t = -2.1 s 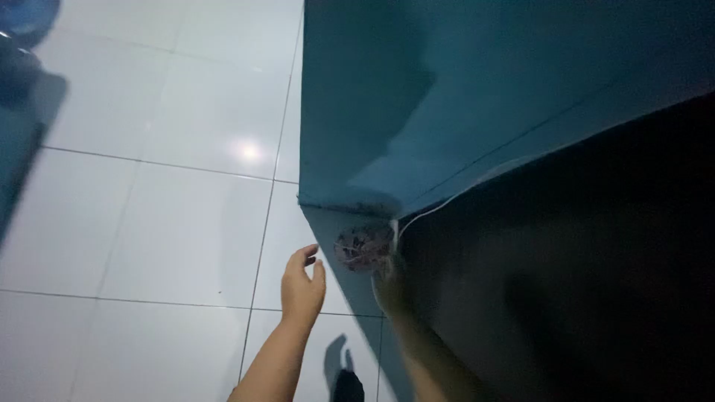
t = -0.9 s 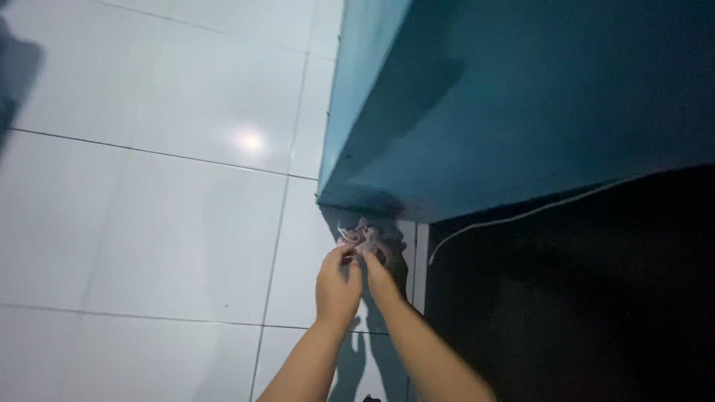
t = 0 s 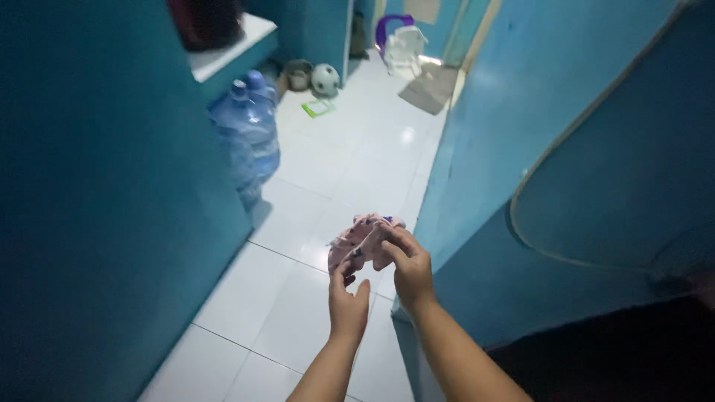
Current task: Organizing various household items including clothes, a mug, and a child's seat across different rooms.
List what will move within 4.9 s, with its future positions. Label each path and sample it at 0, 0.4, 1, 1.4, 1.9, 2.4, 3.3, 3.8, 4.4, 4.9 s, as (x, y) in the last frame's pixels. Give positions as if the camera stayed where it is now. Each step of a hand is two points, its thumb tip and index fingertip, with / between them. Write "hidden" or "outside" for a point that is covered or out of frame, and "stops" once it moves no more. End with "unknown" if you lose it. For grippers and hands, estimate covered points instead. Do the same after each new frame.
pink butterfly-print garment: (362, 241) (338, 230) (375, 142) (359, 89) (367, 45) (415, 14) outside outside outside outside
left hand: (367, 282)/(352, 262) (332, 232)/(291, 205) (356, 124)/(356, 125) (343, 59)/(344, 62) (359, 12)/(359, 15) outside outside outside outside outside
right hand: (385, 245)/(379, 228) (382, 219)/(376, 207) (421, 123)/(418, 120) (394, 74)/(398, 72) (392, 44)/(390, 47) outside/(444, 1) outside outside outside outside

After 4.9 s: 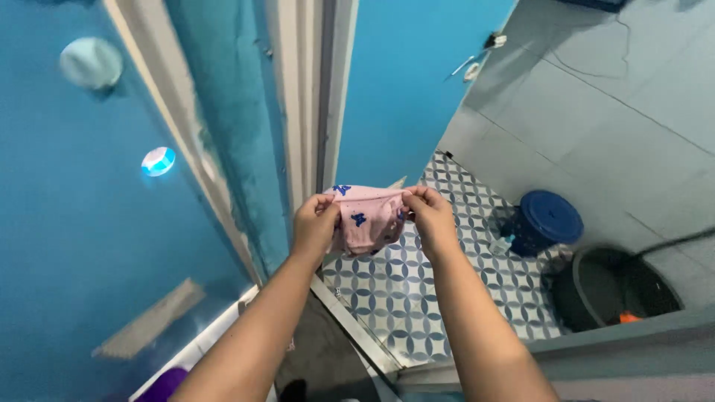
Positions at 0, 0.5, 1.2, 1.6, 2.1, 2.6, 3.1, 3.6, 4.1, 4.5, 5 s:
pink butterfly-print garment: (368, 219) (469, 260) outside outside outside outside outside outside outside outside outside
left hand: (337, 203)/(337, 202) (446, 234)/(446, 232) outside outside outside outside outside outside outside outside outside
right hand: (406, 194)/(403, 194) (518, 247)/(515, 246) outside outside outside outside outside outside outside outside outside

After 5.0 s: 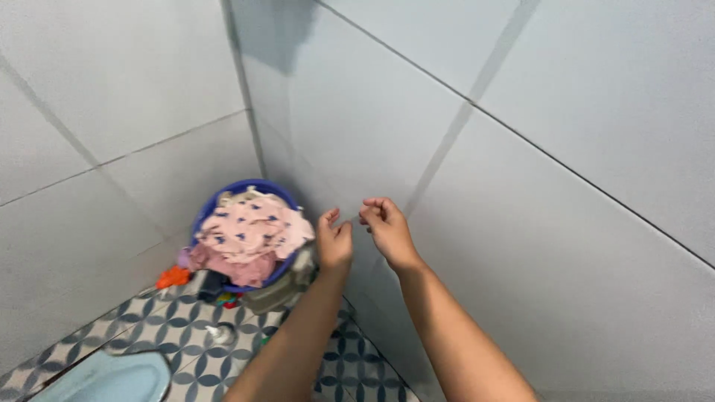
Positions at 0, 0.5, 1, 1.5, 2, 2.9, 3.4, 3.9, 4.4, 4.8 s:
left hand: (347, 222)/(335, 210) (414, 289)/(412, 271) outside unknown
right hand: (366, 209)/(365, 202) (459, 318)/(453, 310) unknown

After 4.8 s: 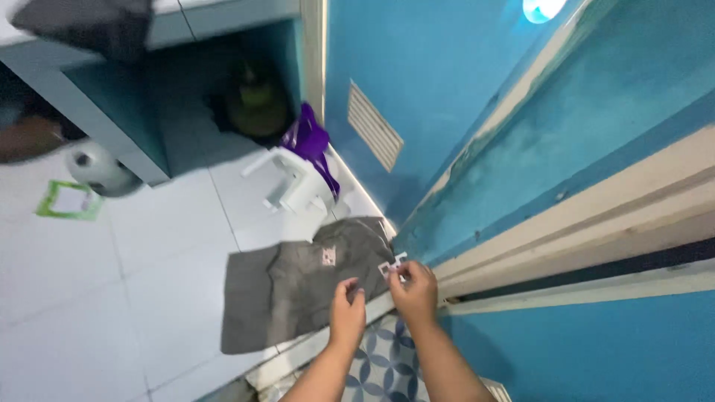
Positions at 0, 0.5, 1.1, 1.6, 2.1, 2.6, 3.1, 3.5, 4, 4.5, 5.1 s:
small pink-and-white sticker scrap: (392, 266) (390, 254) (372, 241) (350, 243) (337, 233) (356, 208) (348, 80) outside outside outside outside
pink sticker sheet with cut-outs: (328, 256) (328, 256) (328, 256) (328, 256) (330, 223) (345, 197) (321, 16) outside outside outside outside
left hand: (360, 289)/(356, 280) (350, 275)/(347, 267) (336, 267)/(335, 264) (332, 257)/(331, 256) (331, 249)/(329, 248) (345, 237)/(345, 233) (301, 90)/(300, 84) outside outside outside outside
right hand: (393, 270)/(399, 274) (392, 260)/(401, 259) (372, 251)/(377, 246) (352, 254)/(356, 246) (345, 237)/(345, 235) (365, 220)/(370, 212) (361, 108)/(365, 102) outside outside outside outside

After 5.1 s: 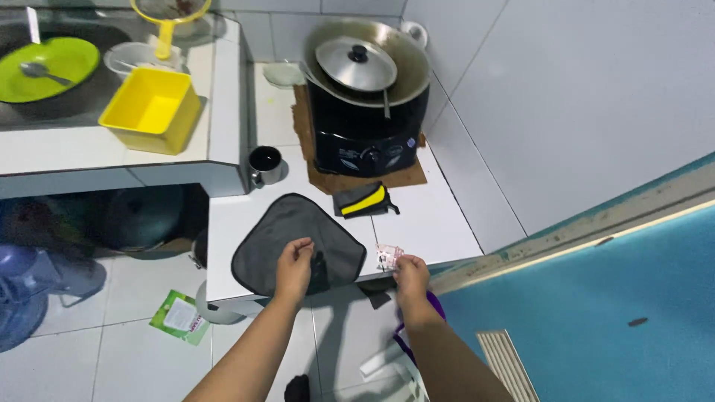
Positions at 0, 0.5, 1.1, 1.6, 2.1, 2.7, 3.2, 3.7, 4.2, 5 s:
small pink-and-white sticker scrap: (392, 257) (404, 241) (415, 232) stops
pink sticker sheet with cut-outs: (388, 258) (399, 243) (410, 234) stops
gray and yellow microfiber cloth: (293, 243) (293, 243) (293, 243) (293, 239) (331, 259) (370, 255) (357, 222) (314, 256) (330, 224) (314, 254)
left hand: (310, 245)/(311, 241) (343, 243)/(345, 240) (343, 243)/(343, 240) (324, 239)/(324, 234) (343, 240)/(346, 218) (351, 232)/(349, 222) (295, 195)/(290, 188) (256, 206)/(277, 201) (349, 251)/(324, 215) (251, 206)/(265, 203)
right hand: (399, 260)/(403, 257) (407, 259)/(413, 248) (409, 258)/(424, 233) (360, 248)/(361, 248) (365, 227)/(357, 226) (393, 211)/(386, 209) (445, 195)/(441, 198) (411, 181)/(408, 172) (326, 188)/(326, 178) (356, 218)/(352, 209)

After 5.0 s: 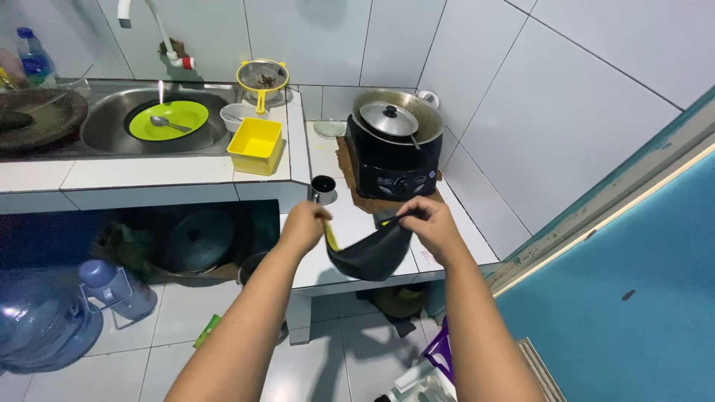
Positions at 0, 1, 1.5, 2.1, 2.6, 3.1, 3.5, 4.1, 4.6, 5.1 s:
gray and yellow microfiber cloth: (369, 252) (375, 243) (354, 261) (343, 224) (341, 260) (339, 262) (338, 261) (343, 262) stops
left hand: (319, 219)/(329, 218) (364, 240)/(373, 239) (340, 234)/(331, 229) (323, 250)/(323, 244) (321, 279)/(319, 274) (315, 263)/(302, 253) (320, 279)/(313, 266) (323, 271)/(320, 270) (330, 270)/(315, 259) (339, 265)/(341, 249)
right hand: (403, 223)/(400, 216) (386, 219)/(387, 214) (393, 237)/(391, 224) (376, 244)/(374, 238) (370, 280)/(373, 273) (362, 258)/(370, 249) (357, 264)/(366, 255) (369, 269)/(368, 265) (360, 277)/(371, 251) (347, 274)/(347, 268)

